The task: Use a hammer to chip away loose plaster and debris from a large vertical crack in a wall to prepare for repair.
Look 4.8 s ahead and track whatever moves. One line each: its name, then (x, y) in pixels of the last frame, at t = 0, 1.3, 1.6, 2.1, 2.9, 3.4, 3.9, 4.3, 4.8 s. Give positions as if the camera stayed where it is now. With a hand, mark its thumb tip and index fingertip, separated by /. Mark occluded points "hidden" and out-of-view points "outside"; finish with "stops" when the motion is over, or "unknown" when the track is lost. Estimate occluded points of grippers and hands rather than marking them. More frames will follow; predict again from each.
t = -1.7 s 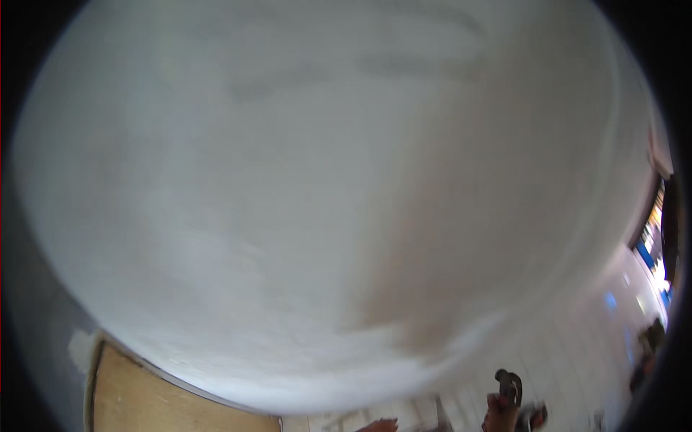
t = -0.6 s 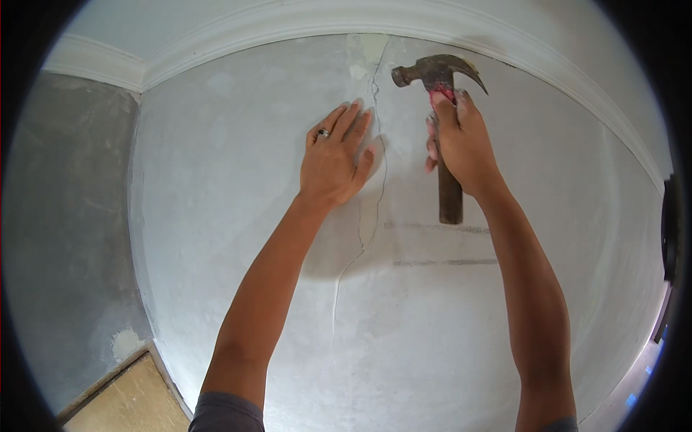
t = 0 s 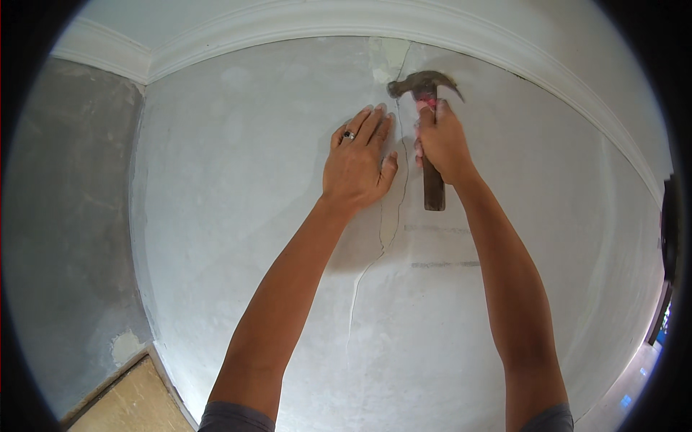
claw hammer with wooden handle: (430, 130) (450, 115) (463, 92) (473, 87) (506, 85) (507, 81) (545, 76) (543, 97) (542, 108)
left hand: (388, 155)/(387, 119) (403, 160)/(398, 110) (407, 160)/(401, 108) (420, 162)/(409, 106) (436, 167)/(425, 97) (452, 171)/(437, 92) (468, 176)/(449, 85) (463, 172)/(442, 83) (462, 171)/(443, 80)
right hand: (429, 98)/(427, 108) (441, 82)/(441, 97) (457, 56)/(447, 73) (454, 55)/(450, 72) (497, 31)/(488, 50) (486, 34)/(488, 66) (528, 17)/(518, 51) (523, 37)/(514, 71) (521, 45)/(513, 79)

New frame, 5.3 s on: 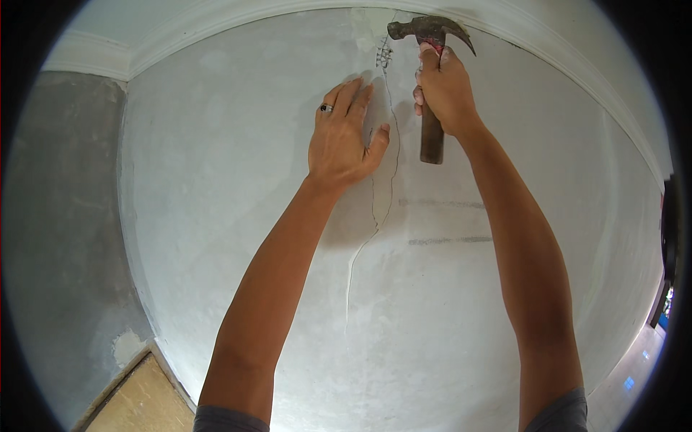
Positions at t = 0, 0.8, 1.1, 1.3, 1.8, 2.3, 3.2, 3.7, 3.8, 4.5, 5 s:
claw hammer with wooden handle: (431, 79) (426, 82) (425, 81) (425, 79) (427, 70) (426, 62) (427, 60) (427, 52) (427, 51) (427, 71) (436, 62)
right hand: (420, 51)/(417, 68) (409, 56)/(406, 74) (403, 56)/(405, 74) (415, 45)/(417, 59) (412, 41)/(412, 59) (410, 34)/(413, 53) (406, 35)/(411, 51) (408, 23)/(409, 40) (409, 23)/(410, 39) (406, 46)/(409, 65) (419, 35)/(418, 53)

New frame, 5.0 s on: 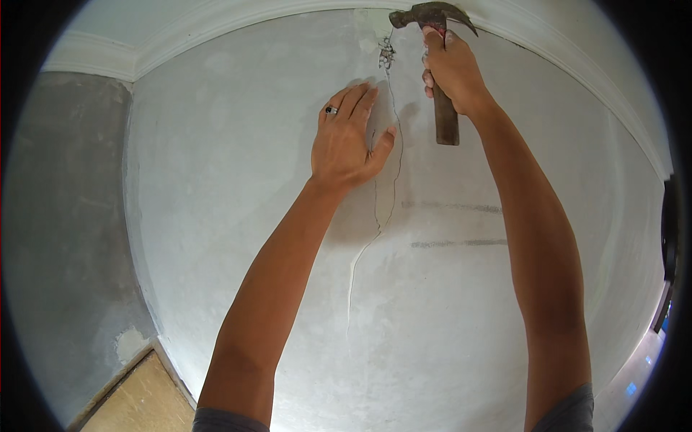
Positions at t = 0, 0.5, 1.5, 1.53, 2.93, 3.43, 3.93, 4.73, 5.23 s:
claw hammer with wooden handle: (439, 63) (430, 72) (431, 77) (432, 76) (432, 93) (429, 99) (430, 96) (428, 87) (439, 79)
right hand: (421, 36)/(421, 54) (418, 41)/(422, 60) (409, 51)/(412, 71) (408, 52)/(411, 72) (409, 65)/(412, 84) (418, 69)/(419, 87) (416, 65)/(417, 83) (414, 57)/(415, 77) (418, 49)/(420, 67)

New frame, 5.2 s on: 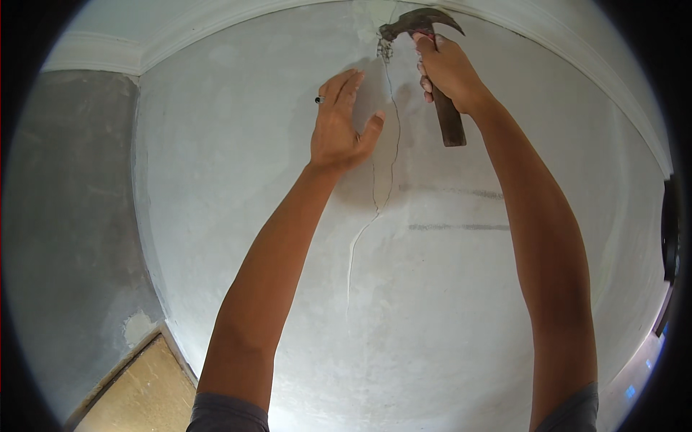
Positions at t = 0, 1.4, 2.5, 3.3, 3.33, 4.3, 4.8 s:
claw hammer with wooden handle: (436, 67) (431, 70) (432, 74) (424, 63) (423, 64) (418, 68) (426, 67)
right hand: (415, 38)/(417, 55) (416, 40)/(416, 56) (415, 44)/(418, 61) (410, 28)/(412, 45) (407, 30)/(410, 46) (400, 38)/(404, 56) (409, 37)/(414, 58)

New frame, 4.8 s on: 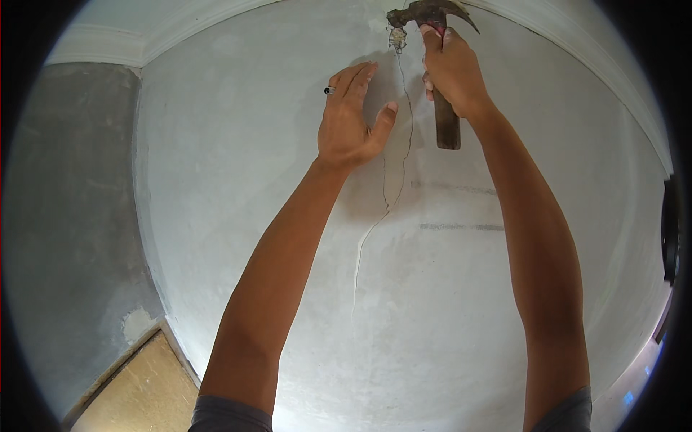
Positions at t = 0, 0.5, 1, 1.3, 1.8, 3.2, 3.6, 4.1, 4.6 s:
claw hammer with wooden handle: (439, 63) (440, 77) (483, 84) (496, 105) (494, 156) (496, 392) (490, 398) (482, 399) (481, 400)
left hand: (390, 107)/(372, 69) (381, 71)/(369, 41) (385, 56)/(389, 36) (382, 49)/(390, 33) (381, 52)/(391, 42) (386, 36)/(373, 26) (377, 28)/(371, 32) (388, 32)/(378, 22) (377, 18)/(386, 18)
right hand: (422, 31)/(427, 53) (419, 49)/(423, 66) (469, 50)/(470, 68) (482, 70)/(483, 90) (485, 124)/(482, 142) (498, 380)/(489, 388) (491, 390)/(482, 396) (484, 393)/(474, 397) (481, 393)/(471, 398)

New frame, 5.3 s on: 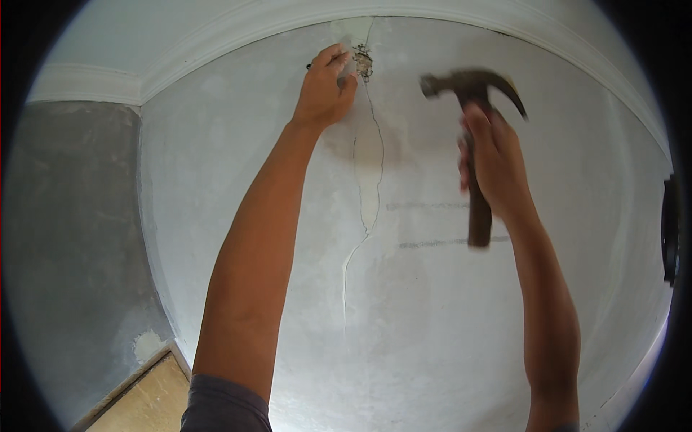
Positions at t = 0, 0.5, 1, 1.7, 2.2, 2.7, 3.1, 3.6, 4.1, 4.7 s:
claw hammer with wooden handle: (477, 144) (406, 71) (406, 73) (419, 53) (415, 51) (407, 54) (406, 46) (403, 53) (409, 63) (417, 55)
right hand: (471, 109)/(464, 134) (380, 44)/(392, 63) (379, 44)/(394, 62) (393, 24)/(402, 43) (390, 22)/(397, 43) (377, 28)/(392, 50) (380, 21)/(387, 39) (374, 26)/(388, 44) (378, 40)/(395, 58) (389, 28)/(399, 48)

